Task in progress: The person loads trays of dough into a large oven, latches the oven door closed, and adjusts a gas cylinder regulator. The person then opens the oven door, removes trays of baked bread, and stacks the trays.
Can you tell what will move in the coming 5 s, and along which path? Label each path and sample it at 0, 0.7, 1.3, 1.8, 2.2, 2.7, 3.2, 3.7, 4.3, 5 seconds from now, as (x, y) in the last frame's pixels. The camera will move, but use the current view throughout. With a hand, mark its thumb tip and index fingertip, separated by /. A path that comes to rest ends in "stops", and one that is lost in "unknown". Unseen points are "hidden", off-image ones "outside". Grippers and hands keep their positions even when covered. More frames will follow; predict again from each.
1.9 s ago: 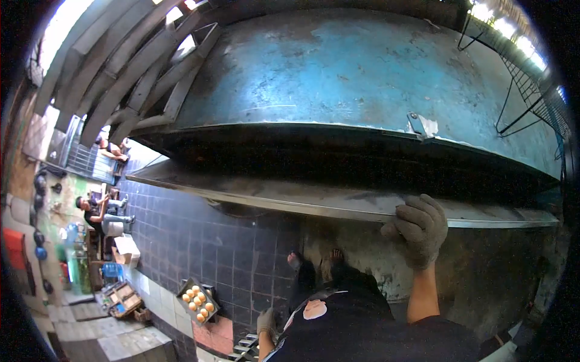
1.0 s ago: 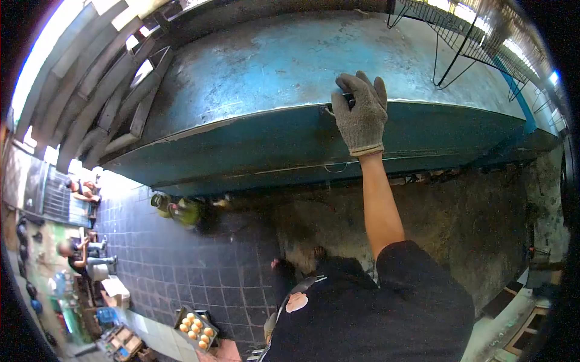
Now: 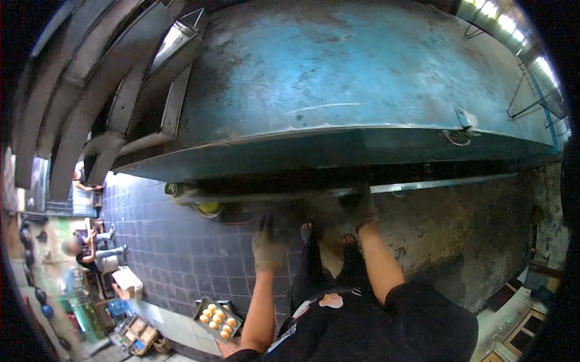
wide blue metal oven door: (335, 151) (335, 151) (335, 151) (335, 151) (335, 151) (335, 151) (335, 151) (335, 151) (335, 151) (302, 216)
narrow metal oven door: (335, 192) (420, 194) (420, 194) (420, 194) (420, 194) (420, 194) hidden hidden hidden hidden
shiny tray of browned buns: hidden hidden (243, 207) (248, 206) (248, 206) (248, 206) (248, 206) (248, 206) (248, 206) (241, 183)
dark tray of browned buns: hidden hidden (333, 202) (342, 199) (342, 199) (342, 199) (342, 199) (342, 199) (342, 199) (333, 175)
metal tray of browned buns: hidden hidden hidden hidden hidden hidden (483, 187) (491, 194) (511, 224) hidden
left hand: (284, 231)/(270, 215) (293, 173)/(289, 165) (288, 245)/(288, 245) (301, 245)/(296, 234) (347, 273)/(329, 269) (385, 293)/(368, 290) (409, 332)/(399, 330) (392, 340)/(385, 338) (358, 330)/(353, 327) (257, 262)/(259, 256)
right hand: (346, 193)/(347, 183) (340, 233)/(344, 225) (347, 237)/(345, 233) (397, 212)/(402, 205) (444, 162)/(450, 154) (449, 169)/(451, 161) (457, 229)/(457, 227) (454, 227)/(452, 218) (464, 140)/(443, 145) (429, 246)/(416, 239)

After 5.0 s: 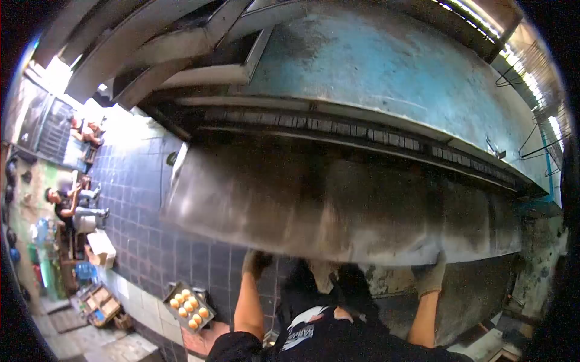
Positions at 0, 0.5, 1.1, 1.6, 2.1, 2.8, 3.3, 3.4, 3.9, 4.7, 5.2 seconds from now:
wide blue metal oven door: (340, 204) (357, 203) stops
shiny tray of browned buns: (267, 164) (266, 148) (242, 271) (229, 314) (232, 192) hidden hidden hidden hidden hidden hidden
dark tray of browned buns: (359, 178) (356, 161) (347, 280) (361, 319) (387, 210) hidden hidden hidden hidden hidden hidden
metal tray of pale buns: hidden hidden (238, 117) (238, 117) (238, 117) (238, 117) (241, 110) (230, 107) (232, 110) (238, 103) (226, 152)
metal tray of pale buns: hidden hidden (394, 138) (394, 138) (394, 138) (394, 138) (395, 134) (392, 133) (405, 149) (387, 126) (397, 186)
left hand: (264, 251)/(265, 245) (253, 225)/(255, 225) (238, 306)/(242, 304) (226, 354)/(231, 350) (222, 253)/(230, 248) (259, 119)/(263, 117) (265, 103)/(254, 92) (261, 116)/(250, 102) (249, 122)/(250, 113) (259, 119)/(250, 105) (230, 216)/(238, 209)
right hand: (448, 250)/(435, 245) (371, 236)/(363, 234) (359, 317)/(355, 310) outside/(360, 357) (402, 274)/(396, 264) (396, 143)/(390, 138) (415, 126)/(407, 119) (416, 144)/(409, 137) (424, 172)/(416, 163) (424, 141)/(414, 129) (405, 254)/(405, 240)

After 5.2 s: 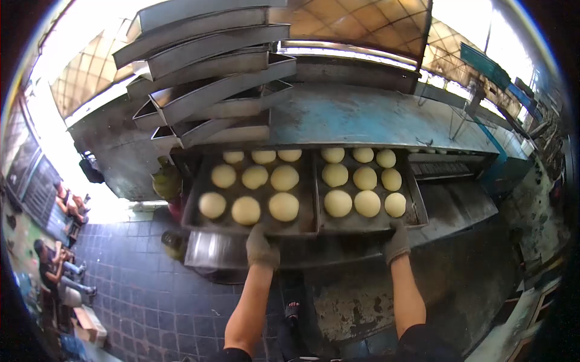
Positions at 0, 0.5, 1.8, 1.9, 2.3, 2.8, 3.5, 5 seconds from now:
tray of unevenly spaced browned buns: (464, 249) (464, 249) (464, 249) (464, 249) hidden hidden (458, 240) (457, 182)
metal tray of browned buns: hidden hidden hidden hidden hidden hidden (471, 240) (474, 186)
metal tray of pale buns: (252, 188) (274, 331) (271, 205) stops
metal tray of pale buns: (367, 186) (400, 316) (342, 198) stops
left hand: (265, 226)/(269, 222) outside (277, 265)/(280, 268) (284, 269)/(284, 273) (388, 276)/(382, 275) (420, 249)/(416, 250) (443, 260)/(440, 258) (453, 210)/(447, 211)
right hand: (391, 223)/(387, 218) (410, 355)/(407, 351) (372, 256)/(368, 258) (374, 261)/(371, 263) (434, 290)/(430, 289) (465, 238)/(463, 237) (483, 237)/(479, 238) (494, 200)/(489, 200)

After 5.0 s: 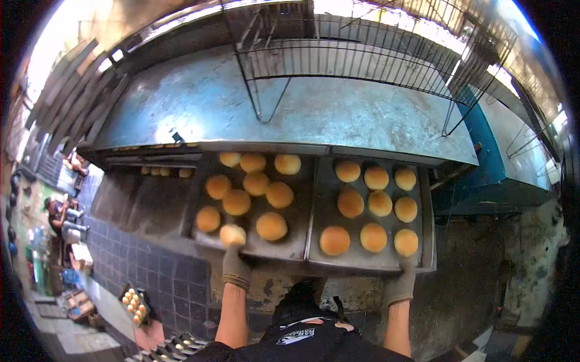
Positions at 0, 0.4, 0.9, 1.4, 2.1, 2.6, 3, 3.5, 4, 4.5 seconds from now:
tray of unevenly spaced browned buns: (251, 201) (255, 166) hidden hidden (260, 137) stops
metal tray of browned buns: (373, 210) (371, 174) hidden hidden (373, 147) stops
metal tray of pale buns: (249, 148) (258, 151) (269, 154) (262, 226) (261, 360) (267, 252) (273, 179) (242, 247) (208, 326) hidden
metal tray of pale buns: (390, 156) (387, 161) (384, 168) (402, 222) (361, 356) (360, 248) (352, 183) (321, 251) (263, 349) hidden
left hand: (239, 241)/(242, 236) (263, 166)/(267, 163) (276, 143)/(271, 130) (247, 252)/(249, 242) outside (265, 270)/(262, 264) (270, 246)/(264, 244) (262, 328)/(258, 329) outside outside
right hand: (405, 258)/(401, 249) (402, 178)/(393, 175) (400, 144)/(390, 140) (408, 255)/(404, 250) outside (347, 276)/(351, 268) (364, 256)/(367, 254) (343, 299)/(344, 290) outside/(205, 360) outside

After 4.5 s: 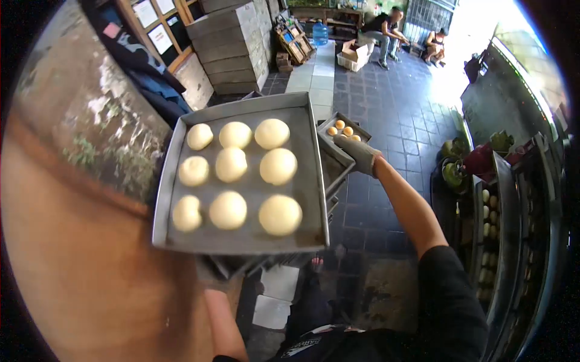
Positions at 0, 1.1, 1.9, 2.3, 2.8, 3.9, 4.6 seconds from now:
square tray of raw dough balls: (238, 176) (375, 192) (489, 348) (502, 356) hidden (538, 190) (540, 201)
square tray of raw dough balls: (335, 165) (445, 271) outside outside outside outside (494, 351)
left hand: (197, 243)/(210, 232) (288, 205)/(301, 202) (501, 296)/(499, 300) (522, 312)/(523, 306) (521, 324)/(520, 312) (528, 157)/(525, 157) (518, 308)/(525, 302)
right hand: (339, 138)/(332, 144) (461, 197)/(451, 194) outside unknown

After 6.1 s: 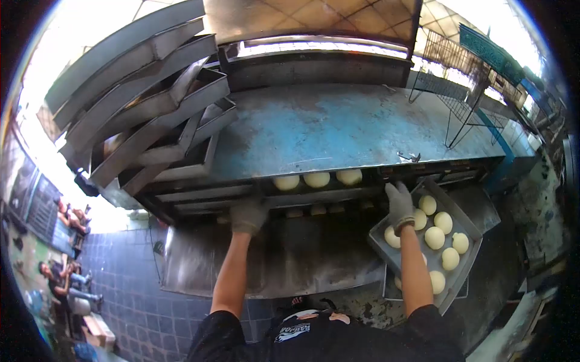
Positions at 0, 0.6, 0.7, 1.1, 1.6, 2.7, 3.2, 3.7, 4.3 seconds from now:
square tray of raw dough balls: (429, 243) (431, 242) (432, 242) (446, 232) (428, 187) (415, 167) stops
square tray of raw dough balls: (394, 290) (394, 290) (394, 290) (394, 290) (394, 290) (428, 252) (454, 240) (475, 196) (480, 167)
left hand: (272, 202)/(260, 198) (371, 227)/(362, 227) (381, 233)/(375, 231) (398, 269)/(389, 243) (417, 214)/(401, 202) (465, 289)/(457, 289) (488, 282)/(477, 281) (483, 226)/(474, 223) (469, 270)/(455, 274)
right hand: (391, 189)/(390, 188) (442, 308)/(441, 307) (440, 310)/(440, 304) (477, 288)/(473, 281) (468, 192)/(462, 190) (479, 216)/(474, 204) (501, 221)/(495, 222) (510, 209)/(507, 208) (495, 163)/(491, 163)

